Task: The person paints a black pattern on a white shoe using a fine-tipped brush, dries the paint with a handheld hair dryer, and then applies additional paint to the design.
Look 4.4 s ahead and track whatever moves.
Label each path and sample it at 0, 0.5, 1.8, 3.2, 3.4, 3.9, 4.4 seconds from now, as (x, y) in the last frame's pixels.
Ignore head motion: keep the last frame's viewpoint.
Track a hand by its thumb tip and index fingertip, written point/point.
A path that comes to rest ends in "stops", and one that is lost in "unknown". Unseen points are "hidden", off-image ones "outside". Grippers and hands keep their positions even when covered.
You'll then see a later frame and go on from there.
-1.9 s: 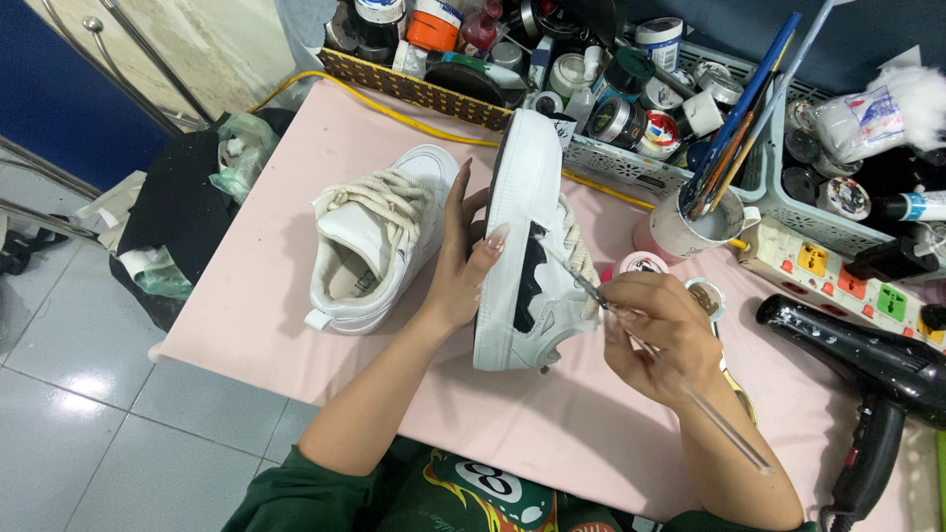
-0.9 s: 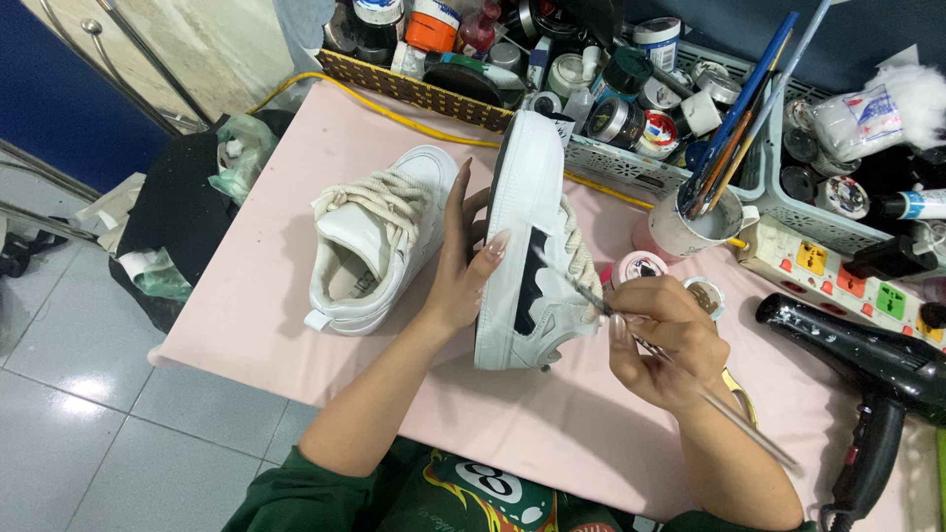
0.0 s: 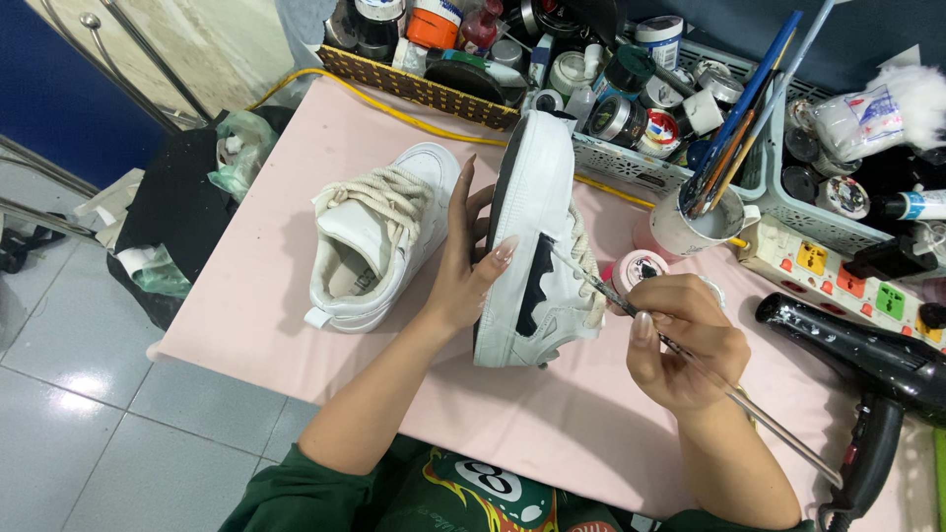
fine-tipped paintbrush: (695, 365) (686, 363) (680, 363) (665, 374) (656, 368) stops
right hand: (640, 310)/(679, 315) (632, 308)/(665, 317) (628, 307)/(657, 314) (613, 321)/(637, 324) (610, 317)/(637, 324) (616, 320)/(631, 328) (609, 314)/(640, 322)

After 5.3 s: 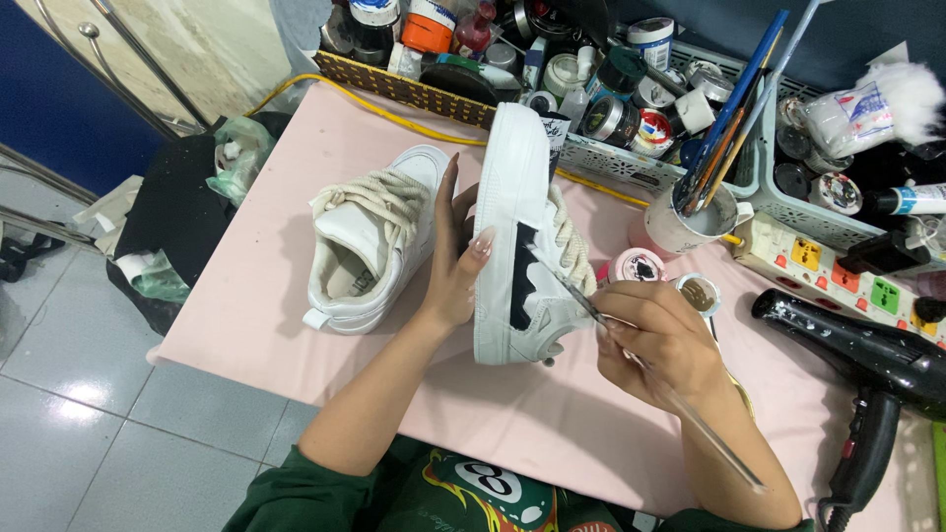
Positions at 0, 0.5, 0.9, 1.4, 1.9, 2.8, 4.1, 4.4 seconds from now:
fine-tipped paintbrush: (645, 366) (648, 378) (708, 383) (695, 337) (669, 342) (660, 369) (655, 387) (654, 370)
left hand: (490, 243)/(450, 161) (488, 241)/(448, 163) (487, 238)/(448, 166) (491, 227)/(455, 170) (490, 225)/(455, 170) (487, 227)/(452, 169) (485, 221)/(443, 170) (484, 220)/(444, 170)
right hand: (600, 327)/(619, 327) (599, 329)/(619, 329) (640, 317)/(670, 328) (629, 294)/(663, 297) (612, 304)/(638, 304) (598, 330)/(619, 329) (584, 338)/(603, 335) (592, 327)/(612, 325)

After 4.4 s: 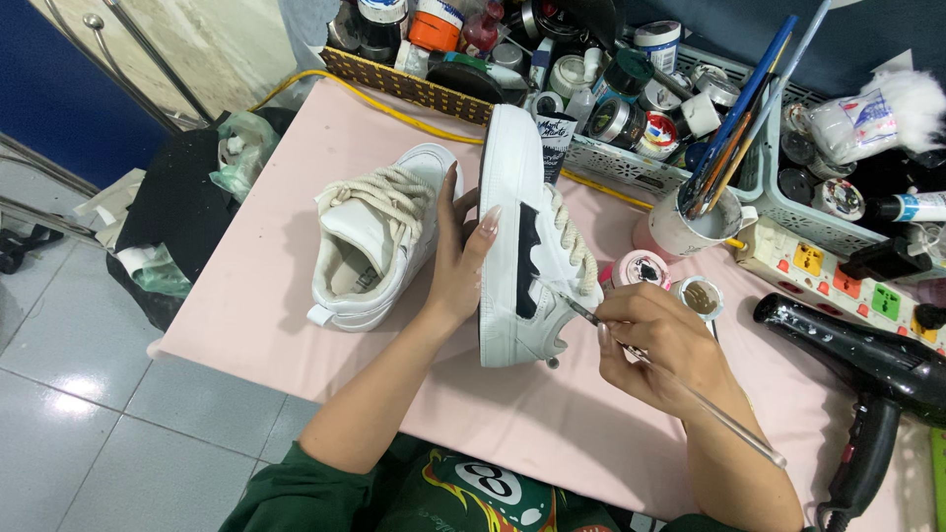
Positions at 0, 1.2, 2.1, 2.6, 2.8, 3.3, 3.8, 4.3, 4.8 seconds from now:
white sneaker with black pattern: (525, 247) (525, 247) (523, 245) (521, 245) (518, 244) (522, 246) (528, 248) (531, 264) (554, 286)
fine-tipped paintbrush: (661, 371) (707, 367) (671, 391) (660, 384) (654, 386) (681, 358) (664, 384) (772, 331) (847, 331)
left hand: (491, 220)/(451, 169) (490, 218)/(450, 172) (484, 216)/(446, 174) (485, 214)/(445, 176) (482, 209)/(443, 175) (482, 214)/(449, 175) (488, 228)/(466, 167) (492, 228)/(504, 179) (529, 243)/(519, 197)
right hand: (598, 328)/(619, 325) (631, 318)/(657, 315) (593, 353)/(611, 346) (588, 356)/(606, 345) (590, 353)/(606, 346) (605, 337)/(623, 327) (608, 336)/(622, 335) (732, 294)/(770, 309) (852, 315)/(879, 333)

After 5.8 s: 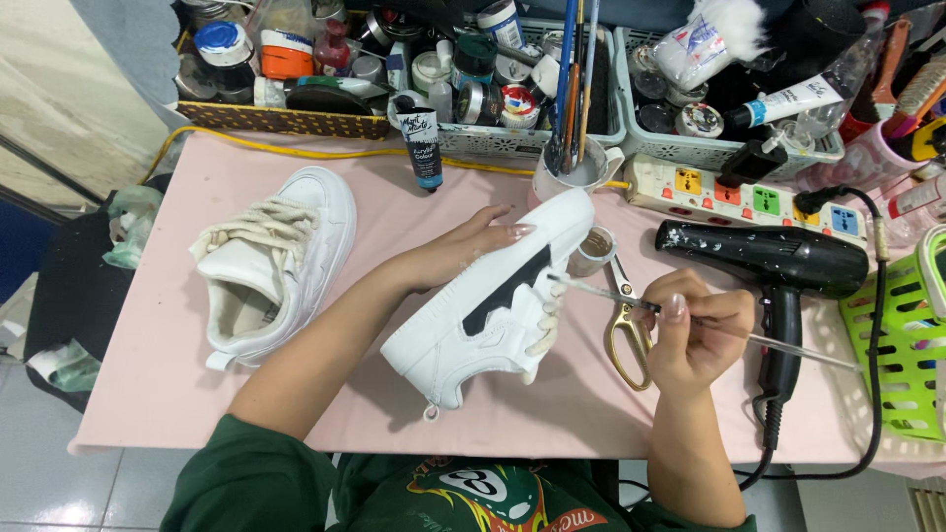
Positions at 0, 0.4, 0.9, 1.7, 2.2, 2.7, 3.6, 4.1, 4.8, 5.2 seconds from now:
white sneaker with black pattern: (488, 301) (487, 305) (485, 304) (484, 302) (486, 300) (486, 298) (489, 302) (489, 296) (491, 291) (486, 282)
fine-tipped paintbrush: (705, 322) (692, 325) (687, 343) (658, 338) (650, 323) (662, 320) (691, 321) (711, 315) (637, 373) (753, 295)
left hand: (514, 235)/(521, 217) (521, 240)/(513, 216) (511, 244)/(530, 228) (516, 239)/(500, 214) (520, 240)/(492, 204) (520, 240)/(491, 201) (515, 232)/(514, 214) (508, 227)/(511, 210) (516, 229)/(487, 192) (497, 223)/(480, 181)
right hand: (673, 294)/(694, 304) (646, 293)/(668, 296) (627, 301)/(653, 307) (611, 305)/(637, 309) (615, 301)/(637, 308) (630, 294)/(652, 303) (671, 293)/(689, 305) (704, 294)/(719, 303) (596, 339)/(615, 343) (751, 274)/(760, 280)

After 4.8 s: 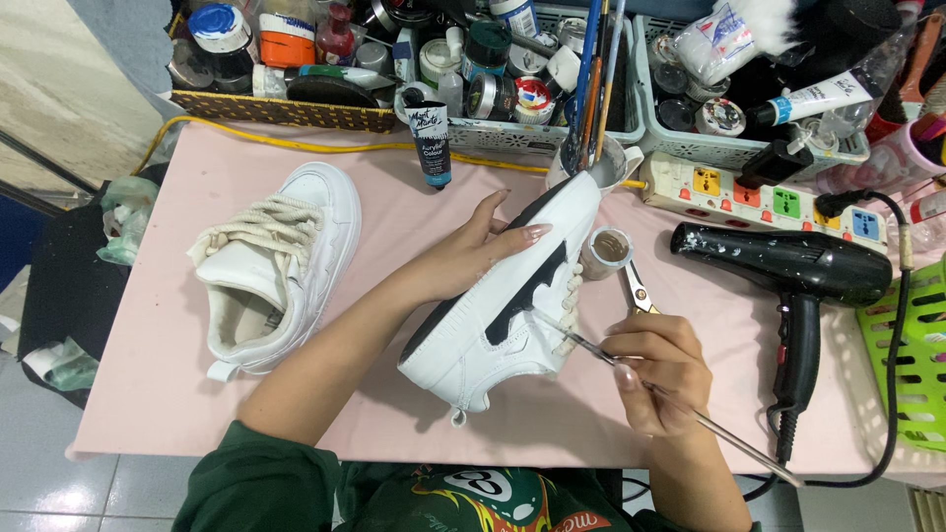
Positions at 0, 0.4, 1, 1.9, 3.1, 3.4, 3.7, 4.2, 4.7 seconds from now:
white sneaker with black pattern: (504, 299) (500, 289) (501, 289) (537, 316) (485, 302) (477, 294) stops
fine-tipped paintbrush: (665, 396) (786, 313) (638, 219) (627, 218) stops
black hair dryer: (800, 263) (800, 263) (800, 263) (793, 247) (794, 334) (758, 356) (785, 361) (752, 357) (761, 384)
left hand: (533, 236)/(500, 193) (513, 229)/(494, 183) (451, 237)/(447, 203) (484, 291)/(462, 256) (479, 249)/(433, 211) (478, 247)/(429, 208) (479, 242)/(429, 204) stops
right hand: (618, 354)/(639, 360) (783, 290)/(791, 295) (662, 240)/(630, 215) (770, 310)/(784, 311) (752, 384)/(834, 356) (768, 369)/(833, 334) (779, 369)/(872, 321) (778, 335)/(861, 287) (778, 330)/(857, 286)

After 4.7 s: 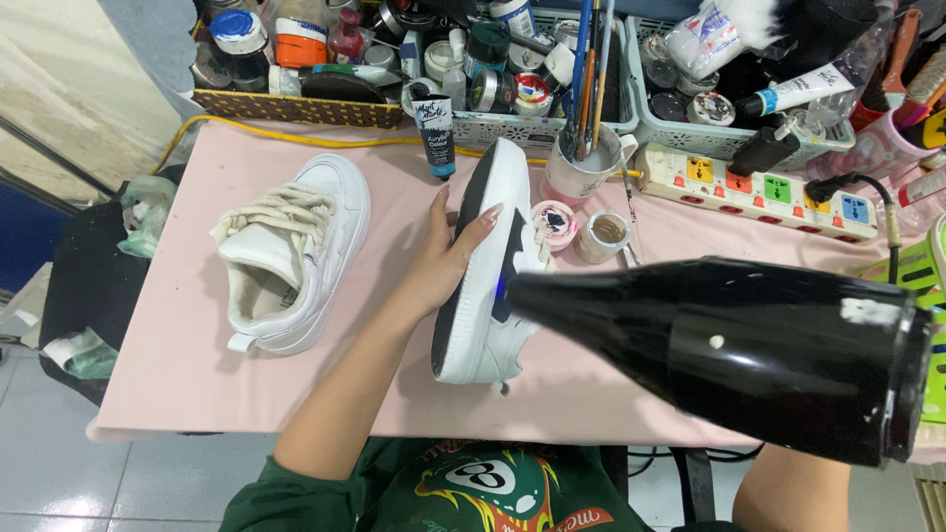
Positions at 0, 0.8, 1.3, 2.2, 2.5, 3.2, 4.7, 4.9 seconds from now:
black hair dryer: (754, 352) (760, 339) (752, 347) (786, 315) (776, 315) (757, 360) (759, 351) (767, 327)
left hand: (487, 218)/(442, 189) (477, 221)/(436, 196) (476, 224)/(436, 197) (479, 232)/(455, 203) (478, 233)/(459, 204) (486, 234)/(446, 197) stops
right hand: (768, 299)/(837, 252) (750, 278)/(812, 236) (753, 288)/(811, 251) (750, 278)/(804, 245) (753, 277)/(808, 245) (754, 293)/(804, 268) (756, 279)/(801, 259) (761, 276)/(805, 258)

